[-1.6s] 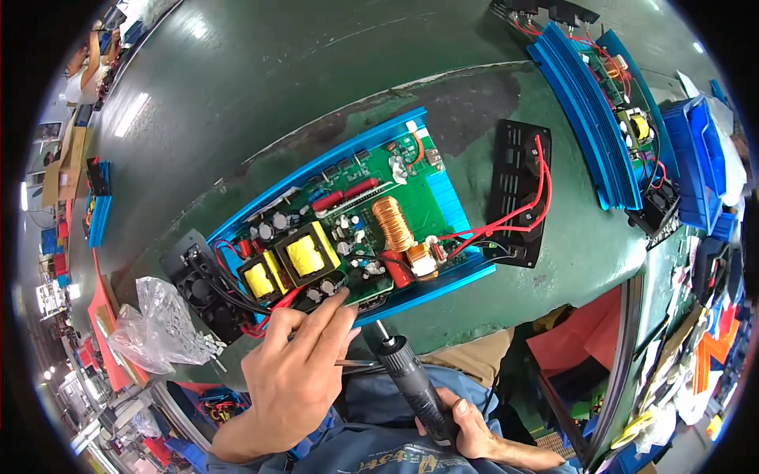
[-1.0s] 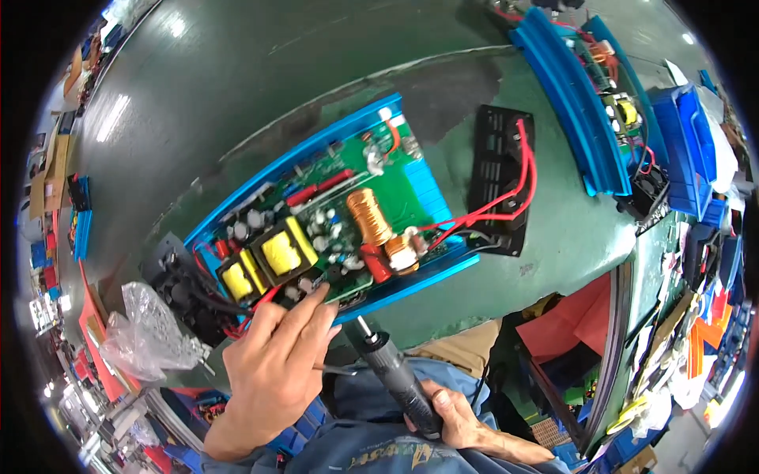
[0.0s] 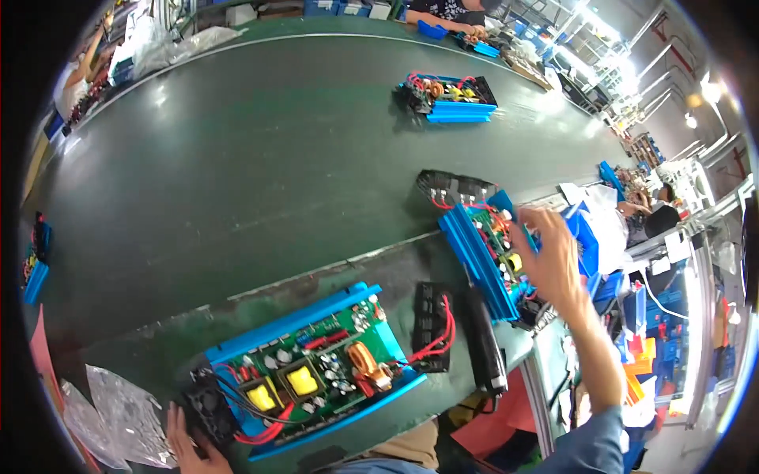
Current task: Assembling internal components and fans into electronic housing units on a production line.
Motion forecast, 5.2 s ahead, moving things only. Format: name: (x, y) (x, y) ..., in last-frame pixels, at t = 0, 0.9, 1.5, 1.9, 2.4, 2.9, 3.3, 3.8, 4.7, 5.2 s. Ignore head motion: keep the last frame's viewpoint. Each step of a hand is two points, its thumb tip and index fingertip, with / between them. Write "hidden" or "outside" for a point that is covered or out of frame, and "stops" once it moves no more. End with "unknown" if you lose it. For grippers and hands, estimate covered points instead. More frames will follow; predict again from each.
second blue inverter housing with circuit board: (451, 98) (442, 113) (562, 157) (608, 238) (596, 244) (585, 254) stops
black electric screwdriver: (484, 340) (484, 340) (484, 340) (484, 340) (484, 340) (484, 340) (484, 340) (487, 338) (363, 458) (346, 458)
left hand: (188, 431)/(178, 411) (209, 450)/(176, 427) (199, 428)/(175, 405) (196, 431)/(181, 407) (192, 425)/(174, 406) (214, 417)/(187, 387) (209, 438)/(186, 420) (156, 412)/(151, 399) (273, 418)/(275, 413) (292, 403)/(289, 399)
right hand: (514, 231)/(516, 214) (464, 134)/(461, 112) (578, 188)/(579, 164) (602, 258)/(612, 240) (587, 261)/(597, 241) (586, 260)/(592, 245) (399, 391)/(387, 378) (485, 353)/(495, 337) outside/(383, 467) outside/(369, 465)

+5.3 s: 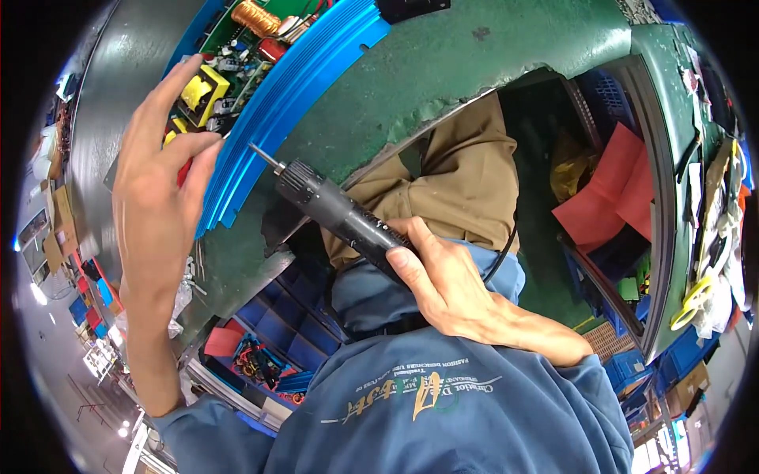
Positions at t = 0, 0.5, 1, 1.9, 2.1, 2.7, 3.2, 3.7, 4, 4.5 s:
black electric screwdriver: (344, 219) (375, 235) (379, 240) (388, 240) (387, 241) (456, 196) (402, 211) (355, 221) (345, 222) (361, 247)
left hand: (202, 144)/(198, 138) (222, 165)/(215, 157) (230, 163)/(224, 153) (241, 195)/(240, 162) (246, 188)/(238, 155) (214, 173)/(200, 148) (182, 247)/(179, 242) (122, 224)/(131, 202) (173, 173)/(176, 151) (216, 157)/(208, 146)
right hand: (391, 254)/(387, 233) (420, 242)/(393, 258) (424, 229)/(383, 270) (432, 236)/(392, 264) (422, 247)/(394, 259) (489, 207)/(444, 229) (437, 237)/(417, 226) (398, 251)/(388, 223) (392, 253)/(382, 221) (404, 245)/(373, 274)

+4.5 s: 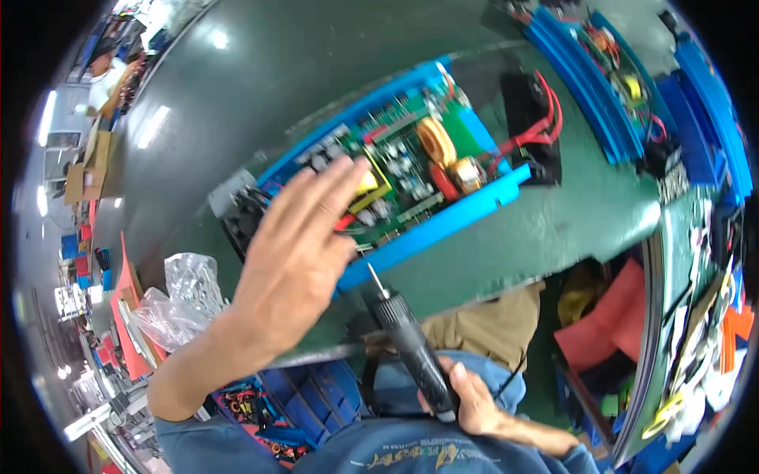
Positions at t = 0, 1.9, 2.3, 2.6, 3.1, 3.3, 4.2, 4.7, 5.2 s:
black electric screwdriver: (415, 353) (428, 349) (402, 344) (400, 344) (409, 363) (414, 366) (420, 369) (421, 371) (436, 359)
small metal clamp plate: hidden (221, 289) (331, 266) (333, 265) (336, 263) (337, 263) (341, 264) hidden hidden
left hand: (334, 254)/(333, 244) (221, 300)/(224, 293) (306, 267)/(313, 258) (294, 260)/(303, 255) (324, 280)/(318, 274) (322, 279)/(314, 270) (321, 281)/(322, 268) (331, 278)/(322, 271) (317, 298)/(320, 276)
right hand: (456, 363)/(416, 375) (458, 375)/(442, 356) (436, 371)/(422, 346) (434, 369)/(420, 347) (446, 375)/(412, 381) (448, 379)/(413, 384) (455, 370)/(403, 389) (446, 372)/(409, 383) (435, 402)/(438, 368)

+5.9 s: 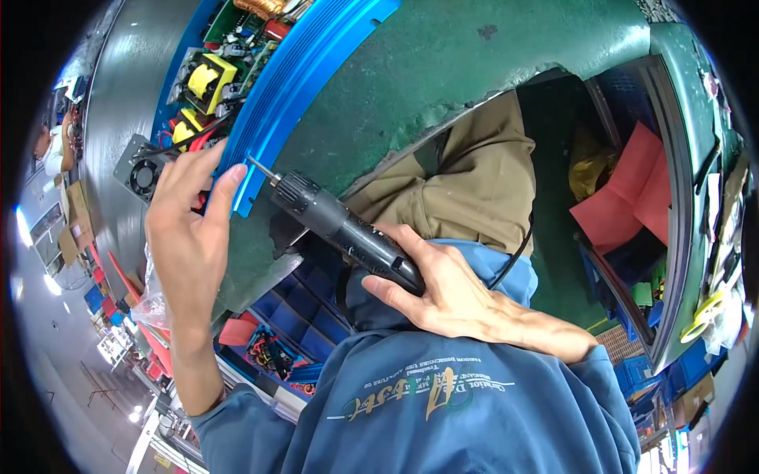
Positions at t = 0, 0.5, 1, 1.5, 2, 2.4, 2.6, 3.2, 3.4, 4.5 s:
blue inverter housing with circuit board and fans: (243, 77) (243, 77) (243, 77) (243, 77) (243, 77) (243, 77) (243, 77) (243, 77) (243, 77) (300, 43)
black electric screwdriver: (350, 233) (339, 237) (348, 231) (343, 234) (341, 238) (340, 237) (341, 238) (351, 242) (351, 244) outside
left hand: (233, 174)/(217, 146) (234, 172)/(219, 145) (234, 171)/(222, 147) (233, 173)/(222, 147) (233, 171)/(222, 146) (233, 172)/(220, 146) (234, 171)/(220, 145) (237, 168)/(224, 142) (235, 176)/(225, 147) (232, 96)/(289, 125)
right hand: (371, 287)/(373, 233) (383, 258)/(369, 252) (369, 289)/(384, 249) (367, 284)/(377, 249) (391, 256)/(372, 253) (391, 255)/(372, 251) (389, 255)/(372, 246) (399, 238)/(378, 289) (395, 237)/(370, 284) (583, 43)/(583, 15)

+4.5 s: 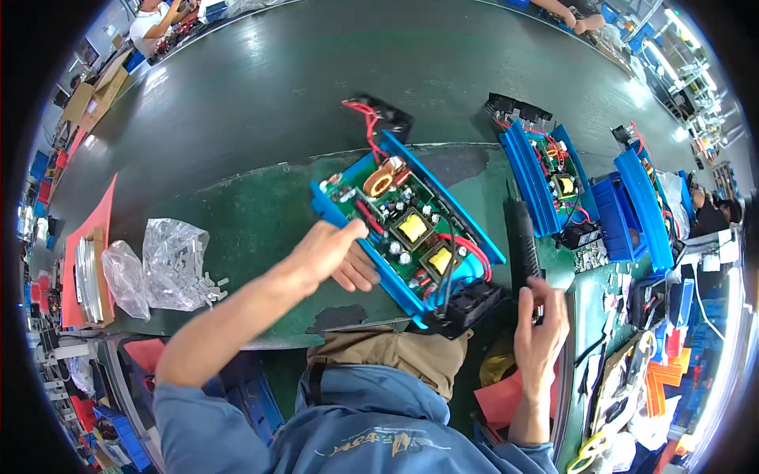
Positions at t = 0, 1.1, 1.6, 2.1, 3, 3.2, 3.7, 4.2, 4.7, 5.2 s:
blue inverter housing with circuit board and fans: (409, 228) (382, 221) stops
black electric screwdriver: (525, 255) (524, 261) (524, 261) (524, 261) (511, 303) (459, 333) (393, 337) (408, 350) (419, 357) (418, 354)
metal tweezers: hidden (257, 290) (182, 329) (331, 269) (340, 233) (348, 232) (347, 227) (366, 256) (372, 266) (340, 286)
small metal clamp plate: hidden hidden hidden (400, 286) hidden hidden hidden hidden (411, 251) (413, 253)
left hand: (362, 225)/(366, 262) (252, 309)/(245, 295) (190, 331)/(190, 324) (335, 278)/(334, 261) (349, 236)/(349, 223) (359, 232)/(357, 218) (361, 230)/(359, 214) (374, 257)/(377, 248) (384, 268)/(388, 250) (377, 274)/(378, 247)
right hand: (526, 293)/(533, 279) (367, 238)/(352, 219) (231, 291)/(228, 282) (412, 292)/(403, 280) (491, 333)/(512, 313) (435, 378)/(447, 358) (383, 381)/(400, 348) (440, 363)/(399, 370) (452, 367)/(396, 375) (417, 387)/(403, 376)

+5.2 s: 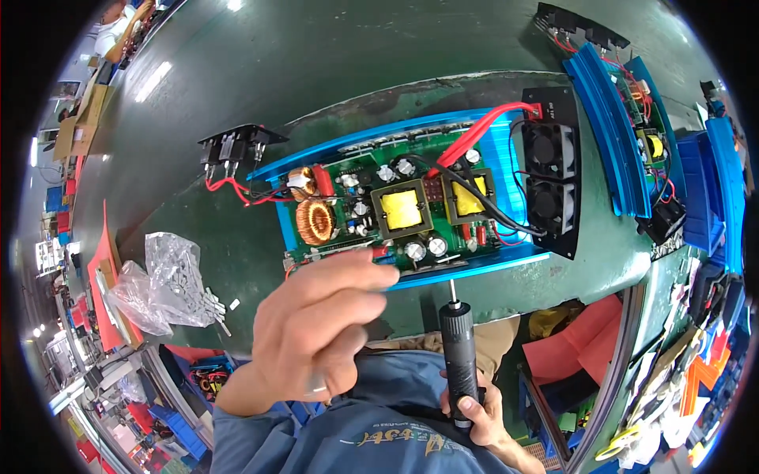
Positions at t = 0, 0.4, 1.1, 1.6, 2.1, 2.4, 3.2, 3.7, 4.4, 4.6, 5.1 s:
black electric screwdriver: (459, 361) (458, 360) (496, 344) (466, 345) (433, 345) (428, 347) (444, 353) (452, 356) (474, 347) (490, 349) (486, 339)
metal tweezers: (332, 361) (427, 315) (348, 294) (230, 266) stops
small metal clamp plate: hidden hidden hidden hidden hidden (380, 236) (422, 255) (427, 252) hidden hidden hidden
left hand: (392, 318)/(386, 289) (409, 294)/(425, 263) (347, 295)/(342, 270) (232, 307)/(224, 299) (263, 242)/(258, 211) (362, 247)/(368, 228) (395, 264)/(399, 254) (398, 265)/(400, 254) (415, 258)/(411, 253) (272, 278)/(268, 263) (218, 305)/(214, 300)
right hand: (454, 402)/(442, 378) (489, 386)/(441, 370) (520, 364)/(485, 343) (487, 375)/(459, 360) (462, 375)/(444, 349) (459, 375)/(436, 350) (483, 359)/(430, 364) (492, 362)/(434, 365) (504, 352)/(449, 359) (515, 362)/(474, 346) (508, 362)/(472, 350)

